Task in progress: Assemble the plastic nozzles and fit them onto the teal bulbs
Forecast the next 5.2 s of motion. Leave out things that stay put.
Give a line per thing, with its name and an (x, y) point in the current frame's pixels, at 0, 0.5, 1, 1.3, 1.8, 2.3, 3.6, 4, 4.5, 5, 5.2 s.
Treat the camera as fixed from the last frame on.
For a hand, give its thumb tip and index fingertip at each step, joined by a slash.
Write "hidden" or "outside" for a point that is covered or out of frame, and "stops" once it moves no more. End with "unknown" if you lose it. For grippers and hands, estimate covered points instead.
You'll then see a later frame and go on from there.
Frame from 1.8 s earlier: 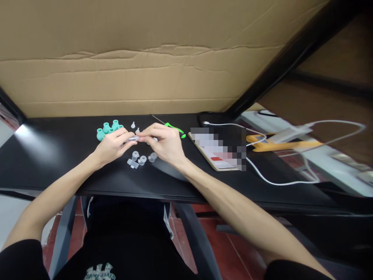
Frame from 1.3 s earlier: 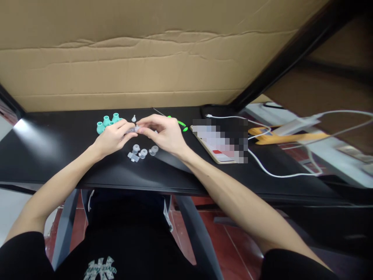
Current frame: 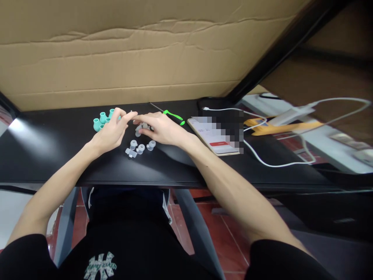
white nozzle tip: hidden hidden (136, 121) (133, 125) (126, 126) (131, 125) (131, 127) (129, 128) (125, 127) (113, 111) hidden
clear plastic nozzle body: hidden hidden (125, 131) (124, 128) (120, 119) (125, 122) (125, 125) (122, 126) (119, 124) (114, 117) (121, 118)
clear plastic nozzle body: hidden hidden hidden hidden hidden hidden (121, 135) (119, 134) (116, 132) (118, 128) (119, 126)
left hand: (123, 127)/(136, 115) (122, 127)/(133, 119) (134, 135)/(133, 108) (132, 132)/(133, 122) (121, 110)/(121, 119) (129, 127)/(124, 122) (134, 133)/(122, 127) (131, 134)/(122, 126) (131, 132)/(123, 120) (126, 119)/(120, 110) (139, 134)/(130, 115)
right hand: (140, 129)/(129, 123) (148, 128)/(148, 129) (140, 119)/(141, 122) (136, 124)/(137, 128) (130, 130)/(133, 135) (131, 128)/(136, 130) (135, 135)/(124, 136) (128, 132)/(128, 130) (126, 131)/(125, 129) (151, 117)/(152, 118) (147, 122)/(145, 120)

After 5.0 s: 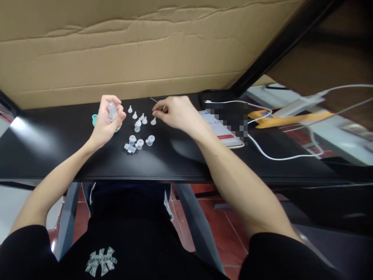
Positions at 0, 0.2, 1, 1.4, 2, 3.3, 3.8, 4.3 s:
clear plastic nozzle body: (112, 113) (119, 113) (127, 117) hidden hidden hidden hidden hidden
white nozzle tip: (145, 121) (145, 121) (133, 122) (125, 131) (125, 132) (130, 131) (126, 128) (123, 132)
clear plastic nozzle body: (117, 123) (117, 121) (123, 127) (123, 132) hidden hidden hidden hidden
left hand: (124, 114)/(119, 105) (137, 129)/(128, 110) (132, 136)/(128, 104) (135, 133)/(128, 104) (127, 130)/(132, 105) (130, 126)/(133, 106) (130, 122)/(134, 117) (137, 133)/(131, 137)
right hand: (151, 112)/(152, 113) (147, 117)/(145, 116) (138, 117)/(139, 120) (130, 130)/(127, 133) (133, 135)/(121, 138) (126, 132)/(123, 132) (152, 96)/(147, 105) (154, 120)/(150, 120)

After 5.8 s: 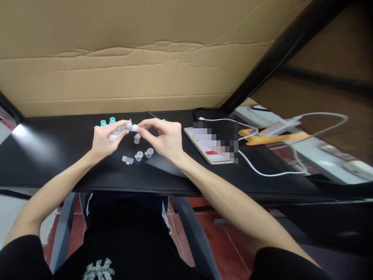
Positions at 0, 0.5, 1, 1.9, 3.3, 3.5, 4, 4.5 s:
white nozzle tip: (142, 130) (142, 130) (142, 130) (151, 116) (133, 135) (132, 133) (130, 150) (140, 153)
clear plastic nozzle body: (128, 160) (128, 160) (128, 160) (130, 160) (128, 137) (127, 136) hidden hidden
white nozzle tip: (135, 128) (135, 128) (135, 128) (135, 128) (135, 128) (135, 128) (135, 128) (142, 124)
left hand: (129, 131)/(130, 124) (130, 133)/(130, 126) (133, 137)/(134, 124) (126, 159)/(127, 158) (132, 145)/(127, 139) (134, 145)/(131, 136) (127, 151)/(133, 151) (140, 160)/(144, 154)
right hand: (136, 129)/(137, 131) (136, 130)/(135, 131) (148, 117)/(138, 117) (148, 116)/(150, 118) (135, 136)/(130, 137) (136, 133)/(130, 131) (142, 126)/(135, 122) (147, 122)/(142, 123)

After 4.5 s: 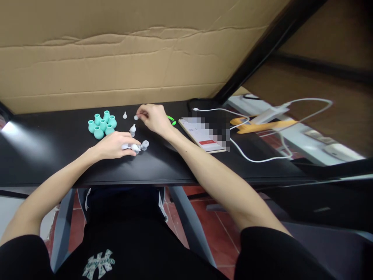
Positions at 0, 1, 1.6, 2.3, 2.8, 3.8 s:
white nozzle tip: (135, 147) (137, 149) (134, 148) (109, 119) (110, 123) (85, 100)
white nozzle tip: (136, 117) (143, 115) (145, 155) (138, 117) (131, 119) (134, 113)
left hand: (136, 153)/(139, 147) (134, 152)/(139, 152) (134, 152)/(138, 150) (123, 121)/(120, 117) (124, 123)/(121, 120) (101, 103)/(96, 107)
right hand: (141, 116)/(136, 117) (145, 114)/(142, 113) (146, 150)/(140, 157) (138, 118)/(140, 116) (132, 120)/(131, 120) (124, 120)/(124, 117)

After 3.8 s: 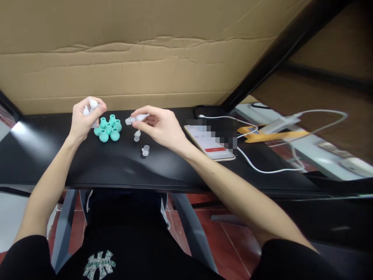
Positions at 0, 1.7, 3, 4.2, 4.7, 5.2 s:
teal bulb: (115, 135) (115, 135) (146, 123) (141, 122) stops
white nozzle tip: (93, 103) (109, 132) (109, 116) (125, 103) hidden hidden
clear plastic nozzle body: hidden hidden hidden (120, 108) (119, 121) (120, 123)
white nozzle tip: (140, 117) hidden (150, 108) hidden hidden hidden
clear plastic nozzle body: (131, 121) (118, 131) (148, 114) hidden hidden hidden
left hand: (108, 106)/(103, 110) (111, 142)/(106, 144) (123, 122)/(108, 122) (113, 119)/(109, 114) (113, 132)/(119, 128) (114, 134)/(117, 132)
right hand: (130, 124)/(130, 121) (122, 129)/(115, 136) (145, 118)/(148, 112) (121, 109)/(119, 111) (123, 117)/(117, 122) (120, 122)/(119, 126)

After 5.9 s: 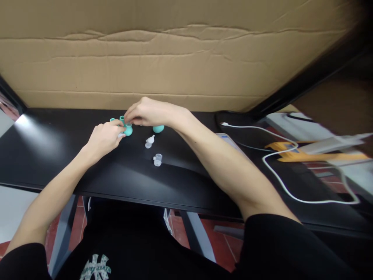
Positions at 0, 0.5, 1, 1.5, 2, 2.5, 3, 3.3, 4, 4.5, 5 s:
clear plastic nozzle body: (157, 159) (157, 159) (157, 159) (133, 122) (121, 119) (123, 113) (124, 112) (146, 98) (138, 115) (125, 102) (129, 98)
white nozzle tip: (141, 123) (141, 123) (141, 123) (141, 123) (141, 123) (141, 123) (141, 123) (141, 123) (130, 117) (118, 111) (117, 107)
left hand: (121, 135)/(125, 133) (122, 129)/(123, 127) (118, 120)/(112, 123) (111, 124)/(115, 126) (114, 131)/(117, 130) (115, 126)/(116, 125) (111, 103)/(104, 111) (116, 106)/(103, 109) (118, 108)/(107, 112) (124, 117)/(117, 110) (120, 112)/(119, 108)
right hand: (133, 121)/(127, 129) (130, 119)/(121, 120) unknown

